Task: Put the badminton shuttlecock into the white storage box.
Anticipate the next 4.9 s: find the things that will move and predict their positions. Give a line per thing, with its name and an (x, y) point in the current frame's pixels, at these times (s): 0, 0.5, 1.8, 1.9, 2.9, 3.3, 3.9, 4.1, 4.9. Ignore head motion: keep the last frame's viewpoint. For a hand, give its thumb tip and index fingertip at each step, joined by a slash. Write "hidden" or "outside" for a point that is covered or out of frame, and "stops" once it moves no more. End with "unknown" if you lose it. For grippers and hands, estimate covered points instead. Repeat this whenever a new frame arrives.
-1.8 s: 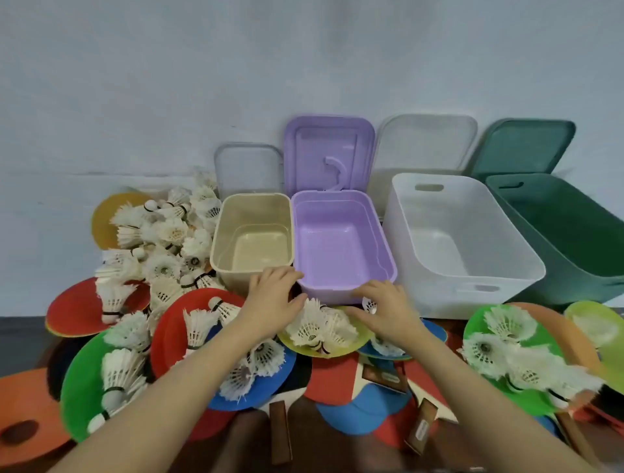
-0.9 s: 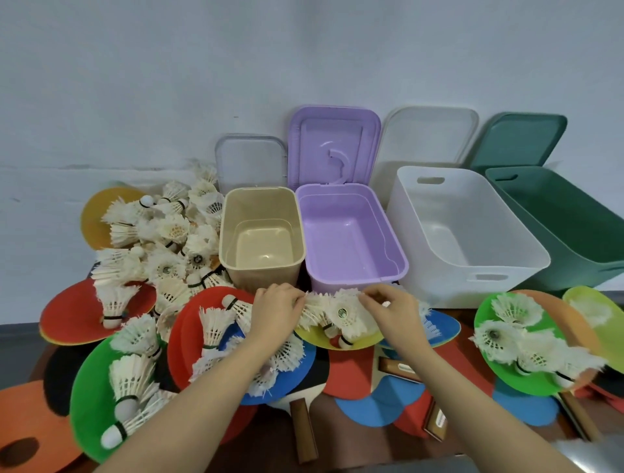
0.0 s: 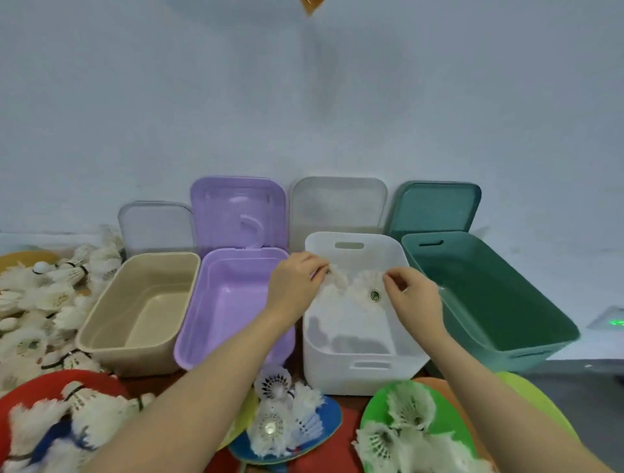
white feather shuttlecock: (377, 445) (377, 445) (407, 398) (408, 358) hidden hidden hidden hidden hidden
white feather shuttlecock: (410, 406) (410, 406) (454, 382) (453, 356) hidden hidden hidden hidden hidden
white feather shuttlecock: (421, 454) (421, 454) (421, 454) (421, 454) (421, 454) outside (395, 466) (391, 392) hidden
white feather shuttlecock: outside outside outside outside outside outside (453, 443) (452, 392) hidden
left hand: (325, 267)/(325, 269) (352, 324)/(349, 314) (403, 375)/(399, 368) (399, 340)/(394, 334) (407, 429)/(396, 412) outside outside/(391, 462) (395, 419)/(386, 386) (393, 377)/(380, 355)
right hand: (388, 277)/(384, 280) (415, 332)/(408, 334) (478, 371)/(475, 371) (477, 347)/(474, 346) (453, 446)/(457, 438) outside (462, 456)/(471, 463) (459, 406)/(469, 412) (441, 366)/(439, 355)

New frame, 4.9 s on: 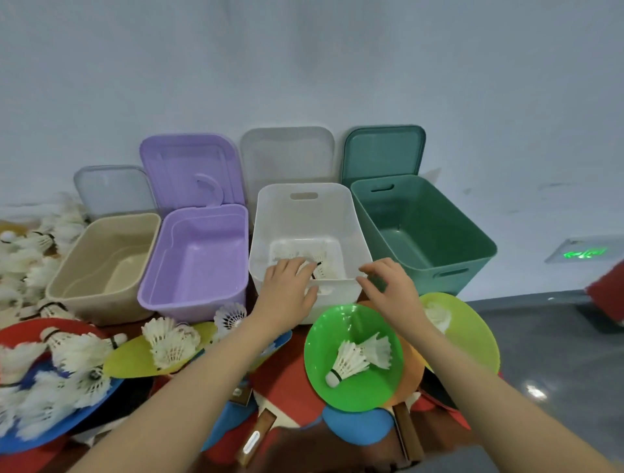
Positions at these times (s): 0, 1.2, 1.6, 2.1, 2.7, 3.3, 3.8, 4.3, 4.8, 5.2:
white feather shuttlecock: (375, 351) (349, 323) (324, 236) hidden hidden hidden hidden hidden hidden hidden
white feather shuttlecock: (347, 363) (384, 321) (370, 246) hidden hidden hidden hidden hidden hidden hidden
white feather shuttlecock: (438, 319) (438, 319) (438, 319) (438, 319) (438, 319) (448, 315) (371, 306) (298, 316) (280, 302) (315, 233)
white feather shuttlecock: hidden hidden hidden hidden (232, 347) (232, 347) (232, 347) (232, 344) (223, 321) (271, 240)
left hand: (315, 290)/(310, 276) (342, 329)/(337, 295) (314, 250)/(312, 217) (312, 255)/(308, 232) (387, 317)/(388, 296) (419, 342)/(413, 312) (310, 329)/(301, 320) (233, 329)/(237, 320) (219, 298)/(222, 299) (267, 226)/(267, 230)
right hand: (357, 278)/(358, 270) (382, 327)/(381, 311) (366, 260)/(374, 246) (352, 265)/(355, 248) (432, 324)/(437, 302) (451, 326)/(456, 328) (377, 313)/(380, 313) (303, 320)/(308, 322) (287, 308)/(291, 310) (322, 238)/(325, 240)

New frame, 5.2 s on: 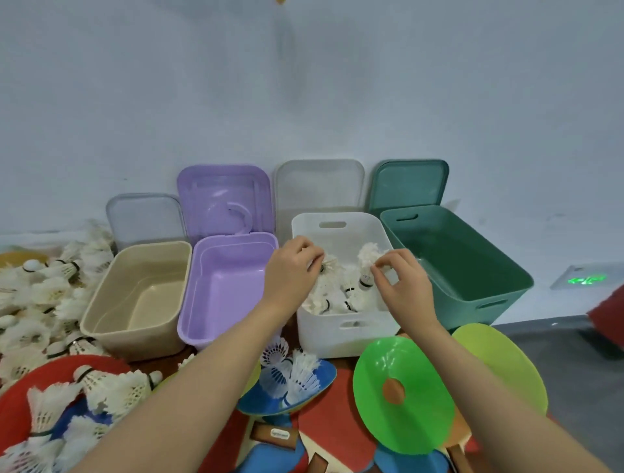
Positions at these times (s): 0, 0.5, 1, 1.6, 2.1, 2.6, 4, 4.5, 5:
white feather shuttlecock: hidden hidden (225, 381) (225, 381) (218, 384) (219, 327) hidden hidden hidden
white plastic shuttlecock: (274, 351) (274, 351) (274, 351) (274, 351) (267, 354) (283, 313) (378, 301) stops
white feather shuttlecock: hidden hidden hidden hidden hidden (204, 374) (229, 364) (233, 358) (226, 318)
white shuttlecock with blue band: hidden hidden hidden hidden hidden (303, 362) (303, 362) (293, 359) (281, 326)
left hand: (318, 256)/(318, 259) (324, 262)/(320, 251) (238, 323)/(241, 315) (211, 385)/(215, 366) (206, 410)/(209, 369) (212, 349)/(205, 314) (228, 346)/(231, 347) (230, 360)/(226, 356) (230, 339)/(225, 306)
right hand: (374, 269)/(378, 270) (376, 269)/(375, 260) (292, 329)/(294, 325) (262, 357)/(270, 335) (273, 366)/(275, 346) (286, 331)/(286, 328) (276, 352)/(280, 345) (291, 368)/(285, 360) (290, 322)/(285, 310)

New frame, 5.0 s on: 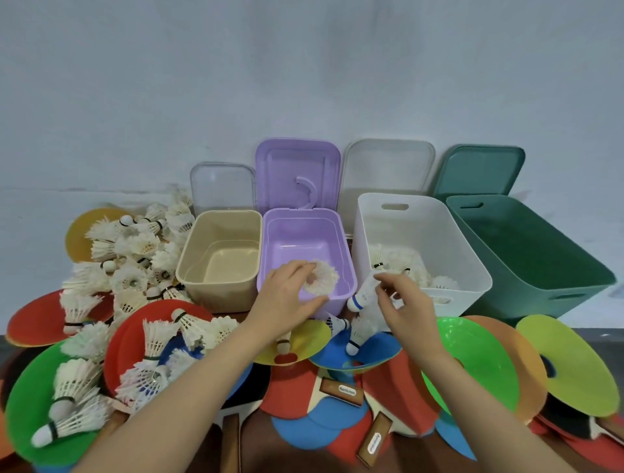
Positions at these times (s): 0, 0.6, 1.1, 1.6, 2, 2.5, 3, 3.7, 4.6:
white feather shuttlecock: (321, 279) (397, 223) hidden hidden hidden hidden hidden hidden hidden
white shuttlecock with blue band: (365, 294) (440, 234) (418, 243) hidden hidden hidden hidden hidden hidden
white feather shuttlecock: (158, 338) (158, 338) (158, 338) (158, 338) (158, 338) (174, 331) (177, 316) (347, 224) hidden
white feather shuttlecock: (220, 333) (220, 333) (220, 333) (220, 333) (220, 333) (219, 328) (224, 318) (389, 236) hidden
left hand: (328, 297)/(316, 269) (403, 231)/(391, 208) (392, 221)/(386, 202) (314, 243)/(313, 236) (231, 305)/(232, 293) (175, 327)/(172, 301) (163, 320)/(162, 317) (343, 220)/(341, 225) (362, 228)/(363, 212)
right hand: (381, 288)/(375, 277) (451, 222)/(443, 214) (431, 222)/(425, 213) (352, 257)/(347, 249) (269, 311)/(269, 302) (236, 313)/(230, 310) (238, 304)/(231, 300) (407, 232)/(402, 226) (401, 240)/(397, 235)

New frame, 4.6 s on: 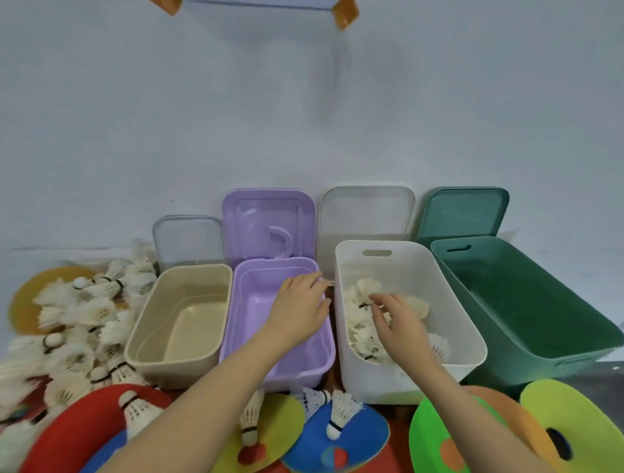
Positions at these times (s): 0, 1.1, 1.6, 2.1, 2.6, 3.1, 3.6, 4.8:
white feather shuttlecock: outside outside outside (218, 342) (357, 297) hidden hidden hidden
white feather shuttlecock: hidden (161, 444) (192, 412) (292, 332) (394, 307) hidden hidden hidden
white feather shuttlecock: (138, 412) (138, 412) (138, 412) (138, 412) (138, 412) (138, 412) (138, 412) (139, 440)
white feather shuttlecock: hidden hidden hidden hidden hidden hidden outside (163, 430)
left hand: (328, 294)/(330, 274) outside/(114, 453) (117, 462)/(124, 460) (206, 320)/(209, 322) (353, 273)/(354, 271) (300, 299)/(303, 283) (131, 375)/(144, 360) (140, 432)/(149, 412)
right hand: (375, 306)/(370, 298) (147, 422)/(148, 426) (185, 401)/(180, 406) (293, 324)/(288, 321) (405, 293)/(402, 292) (350, 314)/(347, 308) (181, 388)/(184, 382) (195, 409)/(191, 418)

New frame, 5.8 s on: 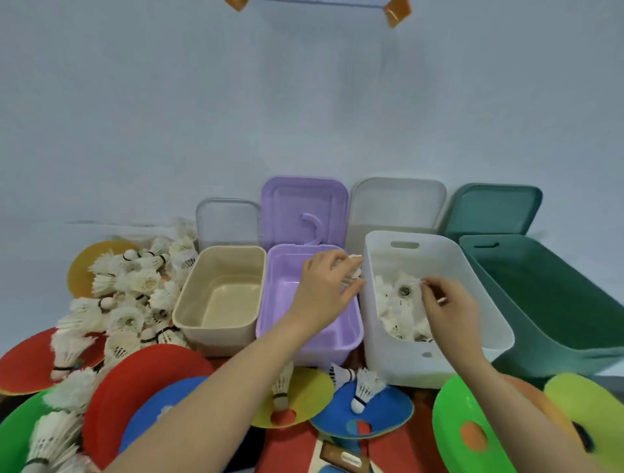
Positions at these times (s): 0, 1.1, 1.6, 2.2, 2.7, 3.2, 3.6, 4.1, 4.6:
white feather shuttlecock: (198, 429) (198, 429) (198, 429) (198, 421) (229, 317) (357, 268) (404, 266) hidden hidden
white feather shuttlecock: (223, 390) (223, 390) (223, 390) (232, 381) (269, 332) (403, 283) (435, 275) hidden hidden
left hand: (363, 279)/(360, 259) (285, 314)/(286, 304) (186, 399)/(195, 380) (170, 420)/(181, 393) (197, 327)/(199, 309) (350, 270)/(346, 259) (411, 264)/(403, 249) (378, 268)/(374, 264) (253, 262)/(255, 258)
right hand: (422, 287)/(418, 284) (342, 320)/(336, 319) (208, 380)/(219, 368) (221, 367)/(219, 372) (259, 318)/(262, 314) (411, 273)/(411, 269) (450, 263)/(445, 262) (416, 269)/(412, 263) (301, 262)/(298, 258)

